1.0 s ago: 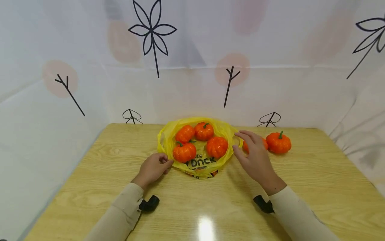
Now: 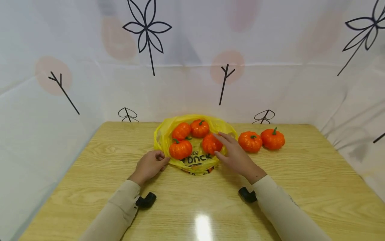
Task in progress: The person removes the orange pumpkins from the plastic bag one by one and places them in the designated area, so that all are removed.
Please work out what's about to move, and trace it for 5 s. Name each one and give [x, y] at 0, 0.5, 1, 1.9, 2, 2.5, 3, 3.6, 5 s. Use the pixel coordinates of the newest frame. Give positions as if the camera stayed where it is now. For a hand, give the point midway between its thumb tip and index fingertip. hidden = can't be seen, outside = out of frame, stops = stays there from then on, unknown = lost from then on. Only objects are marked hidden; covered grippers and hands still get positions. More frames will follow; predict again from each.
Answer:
right hand: [219, 144] [220, 148] [220, 149] stops

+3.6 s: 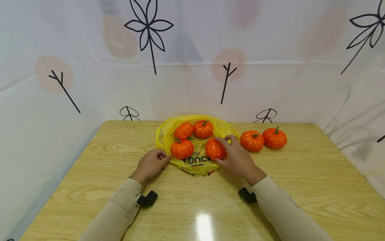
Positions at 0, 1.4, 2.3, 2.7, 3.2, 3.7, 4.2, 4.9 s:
small orange pumpkin: [216, 149] [216, 150] [215, 142] [216, 140] [217, 138] [219, 138] [231, 139] [247, 139]
right hand: [220, 150] [221, 150] [221, 143] [222, 140] [221, 137] [222, 137] [235, 139] [250, 137]

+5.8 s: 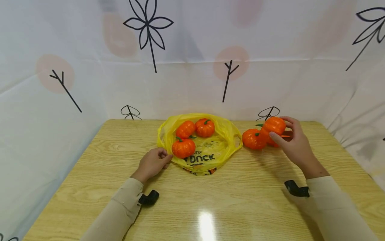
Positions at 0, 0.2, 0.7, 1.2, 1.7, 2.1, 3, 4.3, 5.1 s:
small orange pumpkin: [274, 128] [280, 125] [294, 124] [304, 127] [307, 132] [304, 135] [303, 139] [300, 141] [300, 142]
right hand: [283, 125] [290, 123] [302, 121] [313, 122] [317, 127] [314, 130] [315, 137] [308, 136] [278, 132]

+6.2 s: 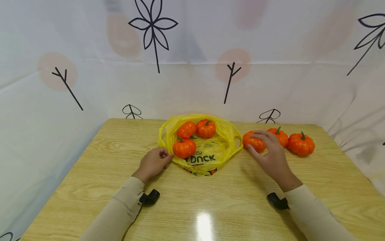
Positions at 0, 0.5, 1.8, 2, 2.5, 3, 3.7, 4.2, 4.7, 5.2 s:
right hand: [255, 143] [244, 149] [213, 159] [209, 157] [200, 154] [195, 152] [191, 152] stops

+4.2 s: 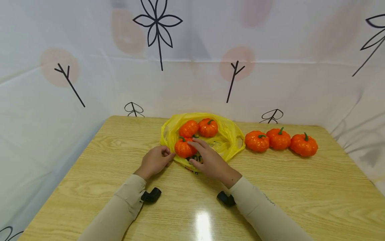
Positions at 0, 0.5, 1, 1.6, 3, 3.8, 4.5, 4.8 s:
small orange pumpkin: [186, 148] [185, 148] [186, 148] [186, 148] [192, 146] [206, 146] [218, 146] [223, 143]
right hand: [193, 152] [193, 153] [194, 153] [194, 151] [203, 149] [216, 151] [229, 152] [234, 149]

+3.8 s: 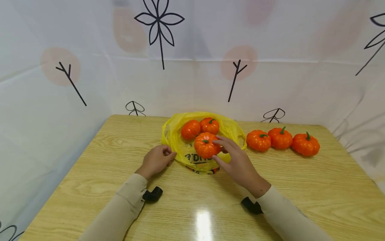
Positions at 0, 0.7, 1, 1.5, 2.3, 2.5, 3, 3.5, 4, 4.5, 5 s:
small orange pumpkin: [208, 145] [219, 145] [225, 143] [234, 141] [248, 148] [251, 150] [252, 155] [257, 156] [260, 153] stops
right hand: [218, 151] [230, 151] [236, 148] [246, 146] [260, 153] [264, 155] [264, 158] [268, 158] [273, 156] [273, 155] [275, 150]

